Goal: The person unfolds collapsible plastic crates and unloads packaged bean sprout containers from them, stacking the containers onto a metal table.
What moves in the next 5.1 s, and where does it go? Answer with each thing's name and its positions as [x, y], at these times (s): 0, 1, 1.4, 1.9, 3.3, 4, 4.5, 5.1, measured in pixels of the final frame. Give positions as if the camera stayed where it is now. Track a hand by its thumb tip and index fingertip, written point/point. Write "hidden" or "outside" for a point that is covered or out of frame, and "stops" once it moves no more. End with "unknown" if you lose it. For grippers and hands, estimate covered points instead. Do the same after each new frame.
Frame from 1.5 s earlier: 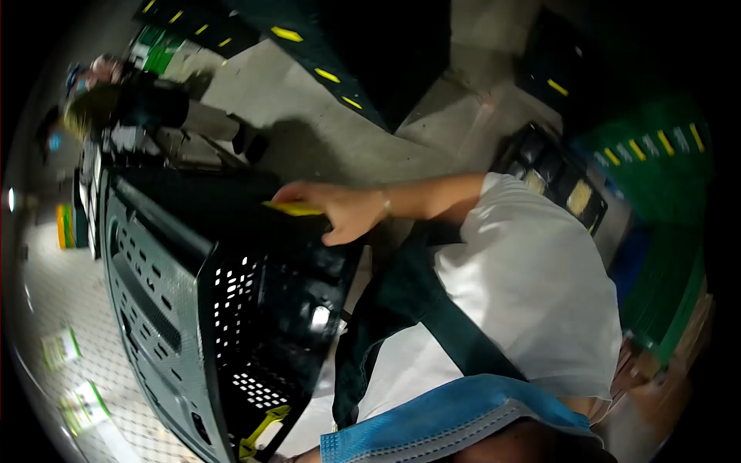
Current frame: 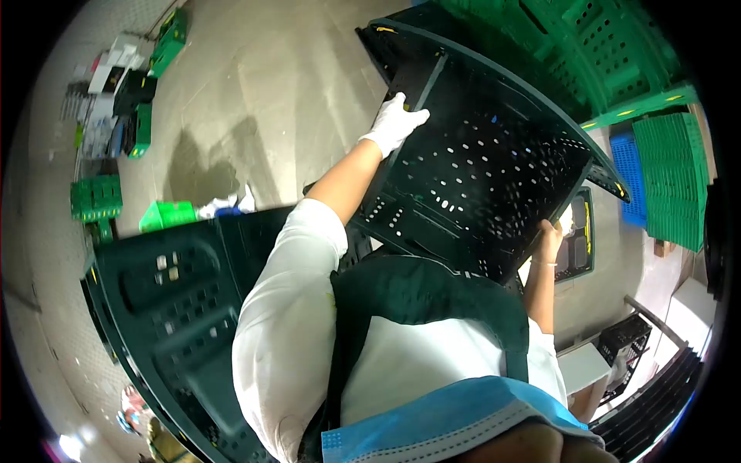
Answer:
dark green collapsible crate: [480, 162] [442, 70] [419, 52] [441, 74] stops
dark green collapsible crate: [570, 237] [570, 237] [570, 237] [570, 237] [570, 237] [558, 284] [555, 303] outside
left hand: [425, 114]/[402, 94] [440, 28]/[431, 17] [370, 15]/[385, 7] [413, 11]/outside [432, 135]/[427, 134] [605, 258]/[610, 248] [615, 271]/[616, 266] [610, 455]/[611, 436]
right hand: [540, 220]/[543, 212] [472, 79]/[485, 88] [493, 36]/[514, 34] [476, 100]/[488, 110] [493, 272]/[485, 270] [491, 302]/[490, 298] [473, 322]/[470, 322] [329, 454]/[325, 445]

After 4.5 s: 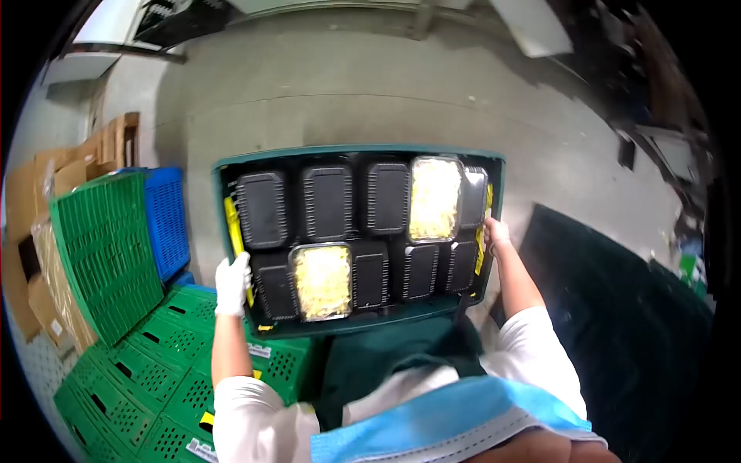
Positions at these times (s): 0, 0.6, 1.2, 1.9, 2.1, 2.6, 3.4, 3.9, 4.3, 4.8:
dark green collapsible crate: [359, 237] [698, 267] hidden hidden hidden hidden hidden hidden hidden hidden

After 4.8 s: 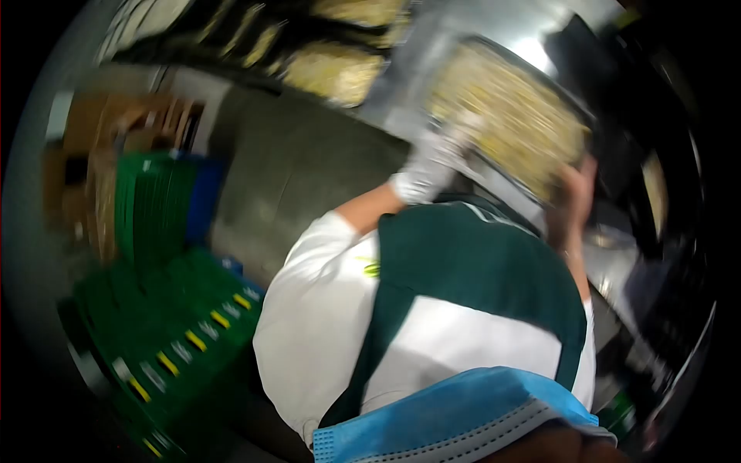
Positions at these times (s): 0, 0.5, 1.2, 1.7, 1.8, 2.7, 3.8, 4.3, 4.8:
black bean sprout container: [507, 113] [322, 56] [383, 67] stops
black bean sprout container: [600, 229] [600, 229] [614, 223] [294, 61] [299, 45] [305, 47] stops
black bean sprout container: [663, 242] [663, 242] hidden outside outside outside stops
black bean sprout container: [614, 154] [614, 154] [614, 154] [614, 154] [614, 154] [615, 165] [467, 143] [256, 25] [295, 9]
black bean sprout container: hidden hidden hidden hidden hidden [693, 230] [580, 150] outside outside
left hand: [468, 143]/[469, 141] [289, 83]/[293, 85] [624, 235]/[618, 224] [264, 79]/[261, 100] [267, 64]/[269, 81] [633, 181]/[628, 153] [439, 167]/[430, 176] [238, 43]/[249, 57] [466, 103]/[468, 117]
right hand: [563, 164]/[564, 144] [656, 278]/[654, 294] [697, 291]/[697, 299] outside outside [678, 229]/[698, 255] [597, 178]/[588, 163] outside [652, 222]/[662, 239]

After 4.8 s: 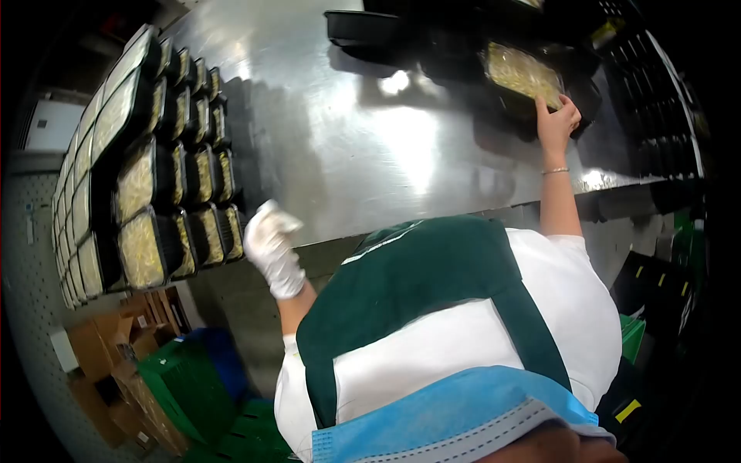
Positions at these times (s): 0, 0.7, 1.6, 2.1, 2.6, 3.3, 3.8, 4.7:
black bean sprout container: [523, 75] [421, 150] [124, 279] [113, 265] stops
black bean sprout container: hidden [522, 84] [118, 158] [112, 182] [112, 182] hidden hidden hidden
black bean sprout container: hidden hidden hidden [444, 119] [524, 77] [467, 131] [450, 152] [451, 120]
left hand: [270, 211]/[283, 216] [414, 164]/[424, 174] [123, 312]/[122, 312] [120, 311]/[131, 300] [397, 150]/[403, 170] [403, 162]/[418, 183] [416, 173]/[430, 175] [392, 164]/[401, 161]
right hand: [538, 95]/[563, 96] [476, 173]/[478, 175] [126, 108]/[129, 109] [266, 124]/[267, 111] [516, 114]/[510, 95] [599, 115]/[620, 96] [466, 92]/[468, 72] [491, 121]/[481, 89]

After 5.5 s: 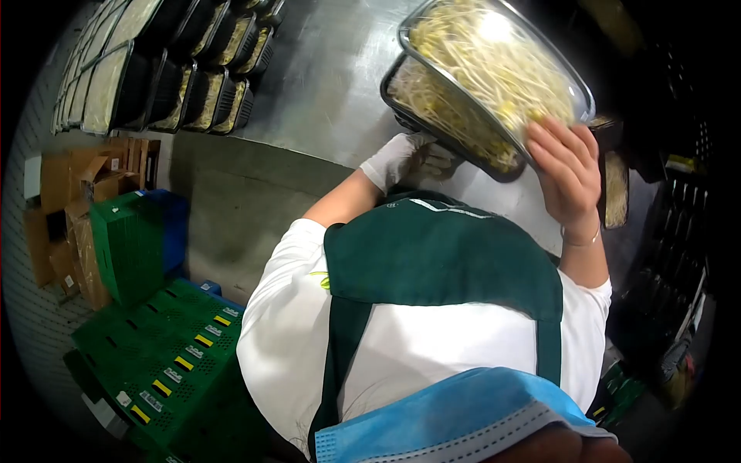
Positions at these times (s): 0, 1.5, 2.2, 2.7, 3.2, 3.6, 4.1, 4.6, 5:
black bean sprout container: [449, 118] outside hidden hidden hidden hidden hidden hidden hidden
black bean sprout container: [498, 69] outside stops
black bean sprout container: [615, 189] [615, 189] [615, 189] [615, 204] [614, 220] [449, 73] outside outside outside
black bean sprout container: hidden [535, 56] [452, 99] hidden hidden hidden outside outside outside
black bean sprout container: [624, 136] [624, 136] [555, 136] [453, 114] [454, 103] [420, 115] [389, 41] outside outside
black bean sprout container: hidden hidden hidden hidden hidden hidden hidden [593, 38] [483, 132]
left hand: [434, 137]/[449, 149] [493, 70]/[474, 49] [421, 120]/[426, 128] [433, 110]/[437, 133] [403, 117]/[413, 139] [402, 105]/[409, 103] [309, 16]/[321, 19] [444, 60]/[452, 79] [462, 139]/[464, 143]
right hand: [545, 158]/[536, 142] [568, 257]/[552, 238] [582, 172]/[579, 168] [522, 126]/[516, 120] [622, 233]/[618, 229] [507, 118]/[501, 122] outside [614, 64]/[613, 69] [648, 146]/[659, 151]

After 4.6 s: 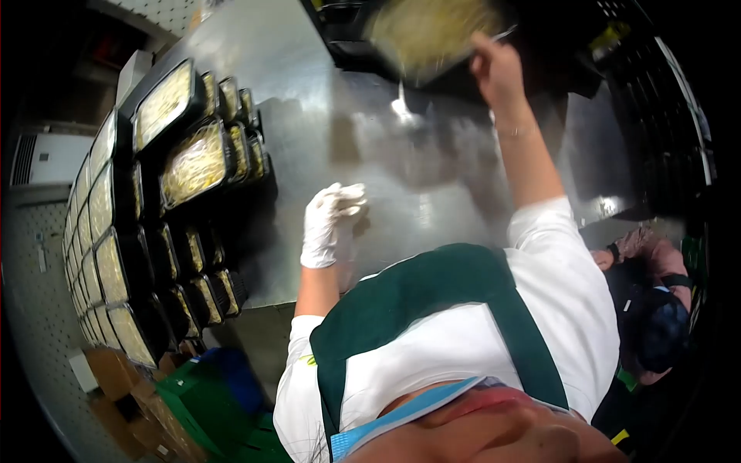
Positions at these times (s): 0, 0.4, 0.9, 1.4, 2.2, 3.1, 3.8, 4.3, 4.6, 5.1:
black bean sprout container: [434, 35] [410, 215] [181, 181] [170, 168] [170, 168] hidden hidden hidden hidden hidden
black bean sprout container: hidden hidden [542, 143] [541, 150] [541, 150] [282, 21] [138, 176] [152, 180] [153, 172] [177, 140]
black bean sprout container: hidden hidden hidden [351, 143] [351, 143] [178, 239] [153, 209] [181, 198] hidden hidden
left hand: [337, 186]/[356, 192] [397, 232]/[404, 229] [180, 202]/[180, 192] [281, 193]/[304, 188] [492, 262]/[485, 247] [183, 260]/[193, 276] [140, 217]/[159, 205] [160, 206]/[173, 205] [227, 189]/[242, 189] [223, 191]/[237, 187]
right hand: [472, 40]/[475, 46] [567, 64]/[579, 58] [559, 170]/[570, 159] [548, 213]/[552, 220] [470, 277]/[477, 274] [366, 15]/[351, 16] [114, 181]/[102, 158] [135, 202]/[132, 178] [136, 194]/[135, 170] [123, 190]/[124, 163]

